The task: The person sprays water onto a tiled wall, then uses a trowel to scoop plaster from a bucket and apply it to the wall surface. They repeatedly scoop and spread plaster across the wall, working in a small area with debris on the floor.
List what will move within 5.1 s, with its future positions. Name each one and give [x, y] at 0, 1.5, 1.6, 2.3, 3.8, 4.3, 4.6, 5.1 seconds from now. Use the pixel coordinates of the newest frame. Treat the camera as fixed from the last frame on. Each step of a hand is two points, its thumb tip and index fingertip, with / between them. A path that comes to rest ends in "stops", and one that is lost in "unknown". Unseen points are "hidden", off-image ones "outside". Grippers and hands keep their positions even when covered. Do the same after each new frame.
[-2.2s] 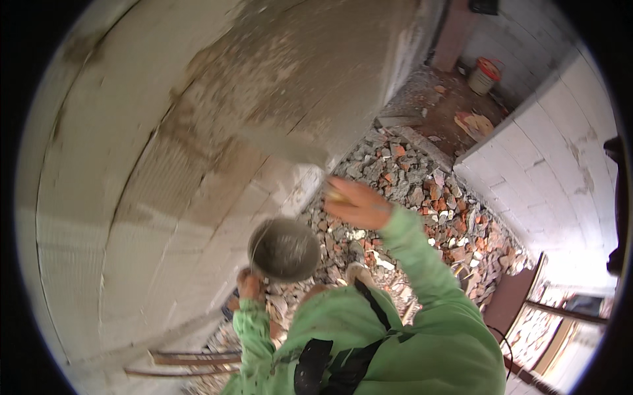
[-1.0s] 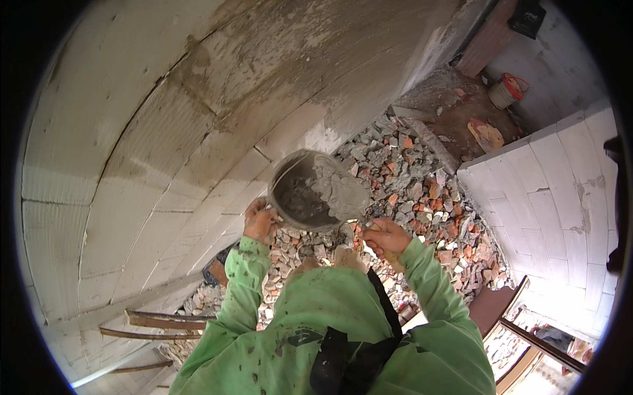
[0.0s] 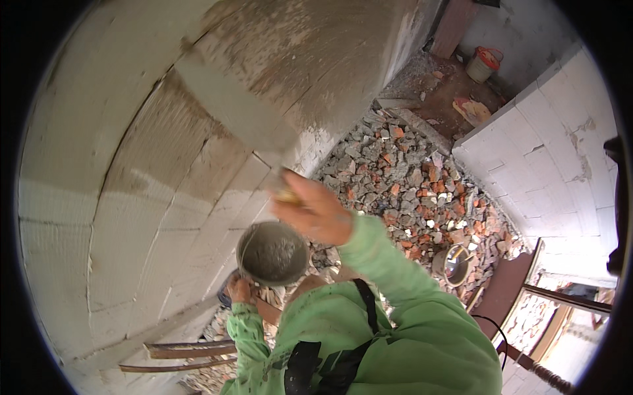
small grey plaster bucket: [272, 254] [256, 274] [256, 275] [315, 273] [244, 287] [307, 272] [344, 278] [317, 239]
trowel with wooden handle: [259, 141] outside outside [336, 265] outside [324, 272] [374, 263] [359, 278]
left hand: [246, 279]/[245, 272] [235, 296]/[235, 292] [237, 296]/[237, 292] [289, 293]/[282, 274] [224, 303]/[226, 300] [279, 292]/[274, 278] [315, 300]/[316, 283] [273, 266]/[272, 249]
right hand: [280, 211]/[285, 196] outside [316, 42]/[342, 19] [354, 274]/[363, 270] [227, 18]/outside [335, 288]/[337, 278] [378, 281]/[386, 280] [368, 305]/[368, 305]

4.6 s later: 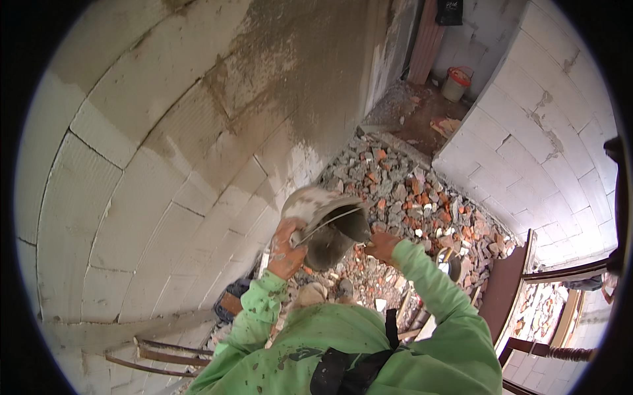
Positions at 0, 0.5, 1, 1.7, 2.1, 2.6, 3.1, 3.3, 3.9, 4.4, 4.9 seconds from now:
small grey plaster bucket: [325, 225] [304, 210] [248, 272] [275, 260] [296, 230] [302, 221] [254, 270] [246, 286] [280, 255] [352, 223] [292, 234]
trowel with wooden handle: [356, 235] [338, 227] [454, 7] [321, 239] [344, 214] [327, 244] [415, 134] [400, 116] [312, 246] [370, 244] [330, 256]
left hand: [302, 249]/[302, 230] [267, 233]/[267, 221] [230, 292]/[226, 286] [251, 281]/[246, 271] [278, 254]/[274, 236] [264, 242]/[265, 229] [233, 293]/[229, 288] [225, 304]/[221, 301] [255, 274]/[253, 267] [327, 261]/[330, 241] [261, 263]/[260, 253]
right hand: [362, 251]/[369, 251] [349, 252]/[350, 255] outside [338, 256]/[343, 253] [351, 242]/[356, 241] [341, 261]/[344, 271] [394, 150]/[387, 143] [358, 100]/[368, 104] [330, 266]/[331, 257] [374, 261]/[380, 265] [349, 281]/[354, 285]

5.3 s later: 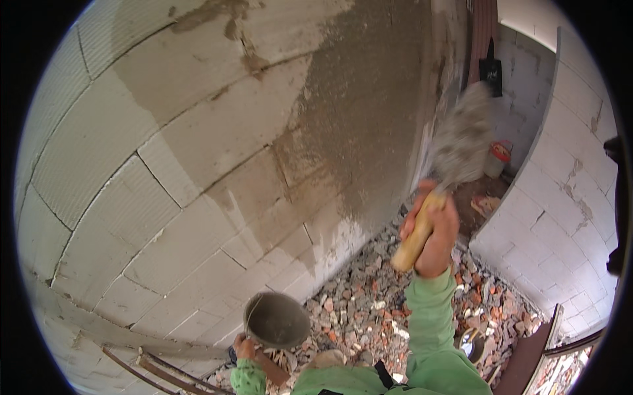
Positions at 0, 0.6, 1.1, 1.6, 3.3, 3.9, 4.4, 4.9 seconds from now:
small grey plaster bucket: [276, 320] [290, 325] [338, 316] [361, 310] [332, 282] [348, 275] [350, 289] [264, 330]
trowel with wooden handle: [450, 170] [315, 246] [339, 338] [370, 331] [339, 310] [394, 268] [353, 317] [508, 126]
left hand: [253, 341]/[249, 333] [268, 342]/[266, 339] [316, 334]/[314, 319] [316, 332]/[326, 313] [295, 309]/[297, 290] [309, 318]/[309, 295] [298, 311]/[301, 293] [248, 340]/[243, 337]
right hand: [433, 205]/[424, 191] [325, 282]/[325, 264] [355, 347]/[357, 341] [382, 339]/[380, 349] [364, 322]/[363, 312] [398, 286]/[405, 288] [378, 327]/[368, 343] [495, 145]/[485, 125]

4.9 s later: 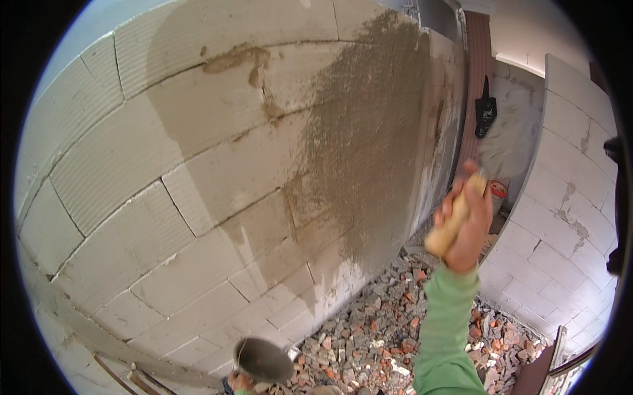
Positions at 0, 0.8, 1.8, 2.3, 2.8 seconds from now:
small grey plaster bucket: [263, 360] [284, 384] [392, 349] [466, 344] [487, 370]
trowel with wooden handle: [487, 168] [327, 339] outside outside hidden
left hand: [247, 369]/[242, 366] [279, 367]/[276, 362] [398, 360]/[396, 358] [473, 348]/[470, 347] [488, 353]/[485, 354]
right hand: [474, 186]/[468, 169] [336, 366]/[336, 350] outside outside outside

